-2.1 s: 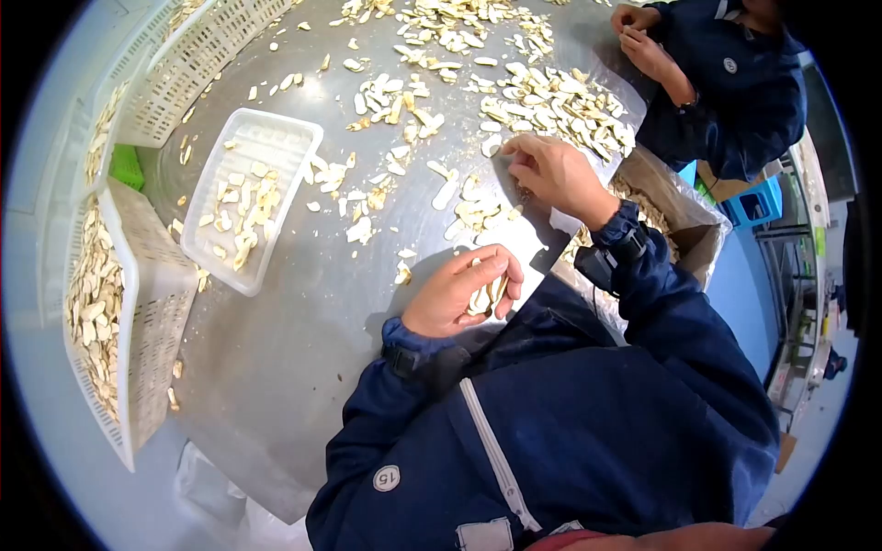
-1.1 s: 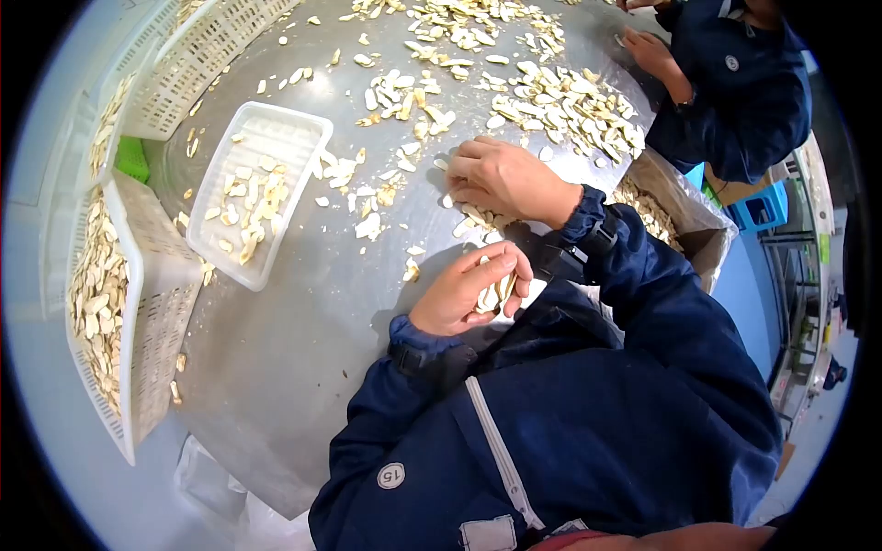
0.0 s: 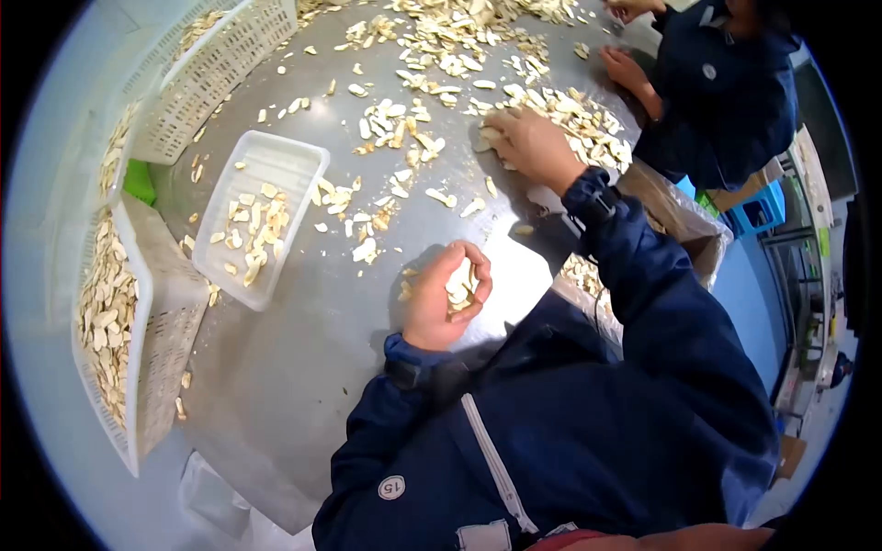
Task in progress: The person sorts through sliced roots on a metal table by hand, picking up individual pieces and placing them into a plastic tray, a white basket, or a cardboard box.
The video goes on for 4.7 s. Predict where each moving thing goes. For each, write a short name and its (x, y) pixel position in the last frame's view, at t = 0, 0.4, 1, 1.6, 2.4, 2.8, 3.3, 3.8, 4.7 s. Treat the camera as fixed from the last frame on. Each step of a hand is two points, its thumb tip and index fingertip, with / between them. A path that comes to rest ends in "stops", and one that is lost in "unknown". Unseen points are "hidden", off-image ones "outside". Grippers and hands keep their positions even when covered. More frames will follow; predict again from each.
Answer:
handful of pale root slices: (460, 285) (461, 284) (465, 289) (478, 305) (475, 299) (477, 298) (478, 298) (476, 299) (467, 302)
small pile of pale root slices: (576, 127) (576, 127) (576, 127) (576, 127) (567, 127) (592, 138) (592, 119) (593, 116) hidden
left hand: (455, 246)/(473, 263) (458, 249)/(475, 263) (466, 253)/(483, 269) (490, 270)/(503, 290) (484, 260)/(493, 283) (483, 259)/(493, 282) (484, 261)/(494, 283) (475, 259)/(492, 281) (470, 266)/(481, 278)
right hand: (496, 137)/(491, 119) (493, 126)/(492, 121) (343, 131)/(345, 129) (426, 243)/(391, 227) (543, 146)/(543, 128) (515, 189)/(514, 148) (583, 191)/(579, 170) (534, 118)/(534, 96) (649, 231)/(650, 211)

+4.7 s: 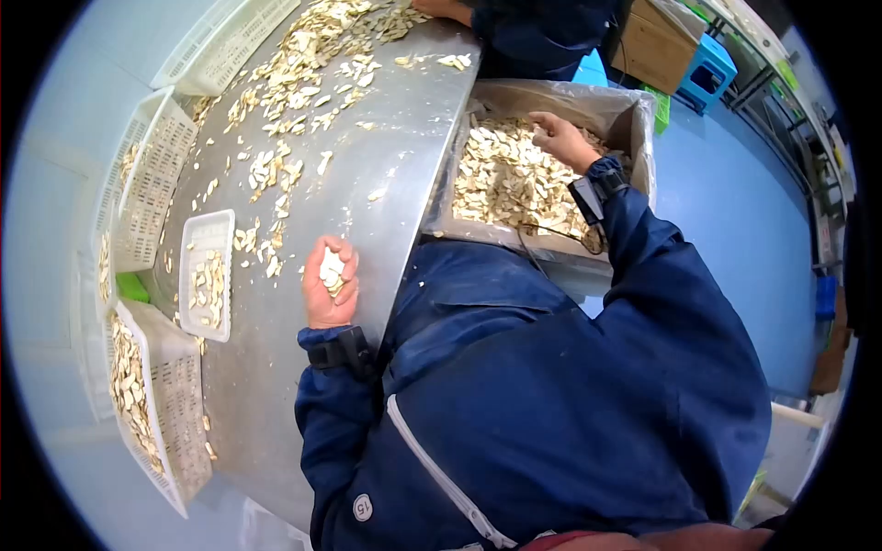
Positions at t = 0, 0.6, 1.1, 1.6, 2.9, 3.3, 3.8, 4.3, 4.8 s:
handful of pale root slices: (331, 271) (337, 279) (336, 277) (332, 277) (333, 271) (332, 271) (334, 275) (332, 278) (112, 378)
left hand: (319, 242)/(333, 248) (319, 255)/(334, 259) (321, 258)/(330, 261) (320, 249)/(337, 259) (324, 242)/(335, 255) (322, 244)/(334, 254) (323, 244)/(335, 254) (314, 255)/(330, 255) (102, 374)/(104, 362)
right hand: (535, 134)/(530, 116) (560, 178)/(549, 154) (541, 161)/(536, 155) (483, 109)/(481, 110) (547, 210)/(560, 211) (538, 188)/(541, 182) (515, 172)/(519, 170) (526, 145)/(516, 125) (359, 219)/(340, 214)

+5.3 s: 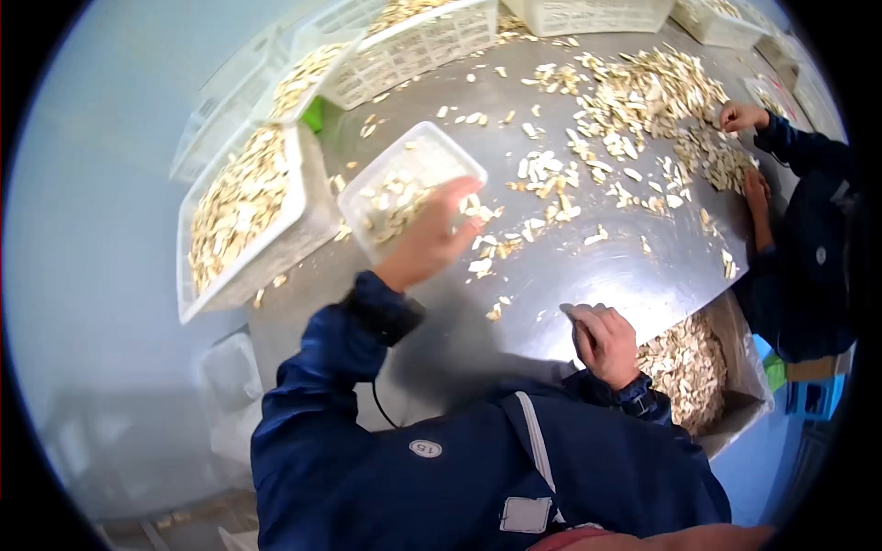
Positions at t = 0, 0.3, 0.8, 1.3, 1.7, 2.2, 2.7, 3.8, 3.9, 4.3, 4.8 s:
large heap of pale root slices: (637, 103) (637, 103) (637, 103) (655, 131) (623, 188) (627, 219) (631, 211) (630, 214) (644, 209) (624, 218) (621, 215)
left hand: (476, 223)/(475, 182) (544, 122)/(521, 103) (557, 64)/(541, 52) (645, 123)/(642, 106) (559, 67)/(552, 60) (626, 182)/(633, 167) (455, 86)/(445, 81) (576, 176)/(582, 158) (601, 200)/(605, 176) (491, 257)/(468, 230) (567, 224)/(558, 189)
right hand: (581, 325)/(573, 307) (585, 331)/(576, 315) (648, 300)/(647, 287) (648, 300)/(650, 280) (651, 298)/(650, 284) stops

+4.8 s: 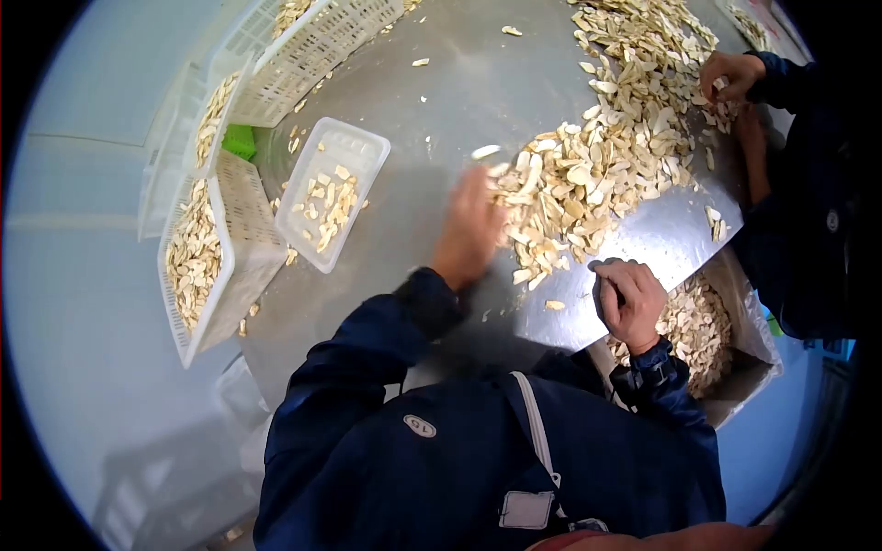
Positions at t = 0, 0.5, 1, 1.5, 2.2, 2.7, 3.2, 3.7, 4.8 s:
large heap of pale root slices: (565, 190) (578, 190) (570, 189) (540, 240) (513, 250) stops
left hand: (501, 211)/(485, 171) (538, 154)/(531, 120) (574, 93)/(585, 81) (483, 245)/(488, 202) (478, 328)/(477, 276) (462, 287)/(484, 285) (462, 298)/(489, 296) (482, 248)/(472, 238) (332, 234)/(352, 223)
right hand: (610, 278)/(602, 268) (608, 278)/(602, 266) (609, 282)/(603, 264) (611, 281)/(607, 272) (608, 282)/(606, 269) (606, 273)/(609, 261) (547, 218)/(544, 203) (552, 258)/(556, 247) (487, 195)/(490, 187)

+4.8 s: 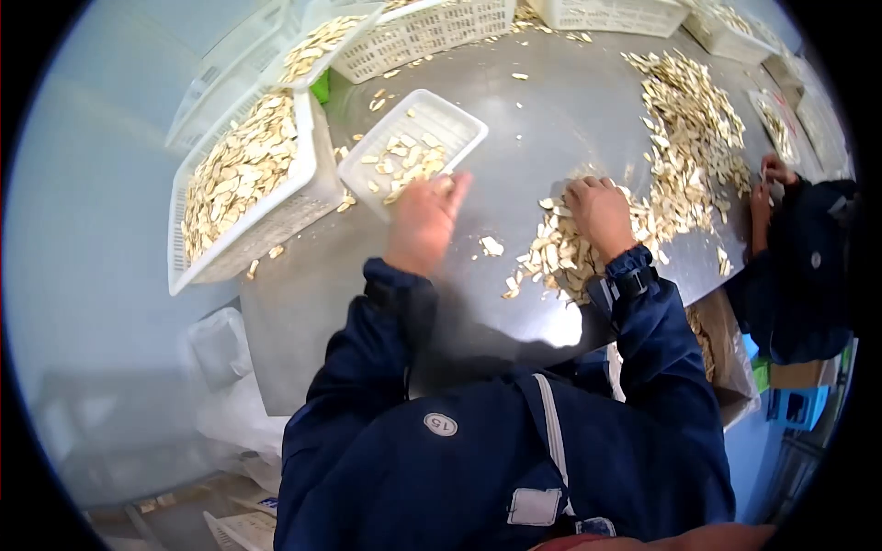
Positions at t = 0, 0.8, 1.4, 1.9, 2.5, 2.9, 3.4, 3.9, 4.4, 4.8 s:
left hand: (441, 178)/(460, 175) (517, 275)/(535, 274) (506, 267)/(530, 267) (508, 268)/(531, 268) (507, 267)/(530, 267) (506, 271)/(525, 276) (508, 273)/(521, 283) (512, 279)/(533, 288) (527, 272)/(544, 287) (524, 268)/(522, 293)
right hand: (572, 191)/(573, 187) (585, 209)/(592, 207) (572, 213)/(572, 209) (568, 193)/(569, 189) (548, 186)/(551, 183) (542, 199)/(542, 180) (617, 282)/(617, 273) (572, 265)/(574, 255) (587, 283)/(586, 266) (609, 254)/(609, 242)

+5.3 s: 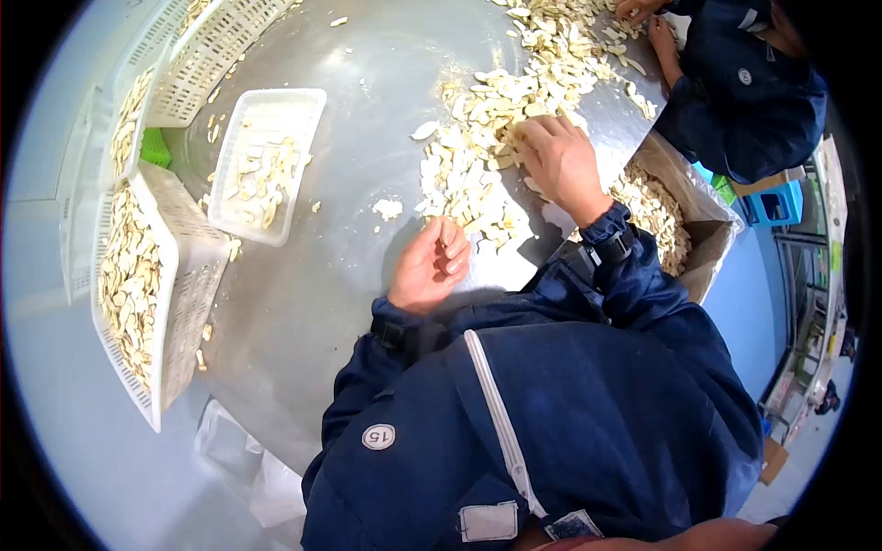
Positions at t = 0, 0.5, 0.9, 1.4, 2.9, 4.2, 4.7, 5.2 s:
narrow pale root slice: hidden hidden hidden hidden (453, 214) (438, 252) stops
oval pale root slice: hidden hidden hidden hidden hidden (477, 192) (495, 195) (484, 188)
left hand: (432, 217)/(442, 243) (430, 218)/(441, 244) (439, 229)/(451, 252) (432, 221)/(446, 250) (452, 227)/(462, 222) (429, 217)/(449, 240) (429, 214)/(448, 235) (428, 216)/(454, 230)
right hand: (527, 149)/(519, 131) (500, 166)/(499, 153) (490, 160)/(478, 134) (475, 160)/(462, 145) (460, 208)/(450, 194) (484, 189)/(483, 185) (509, 208)/(510, 196) (501, 207)/(497, 189)

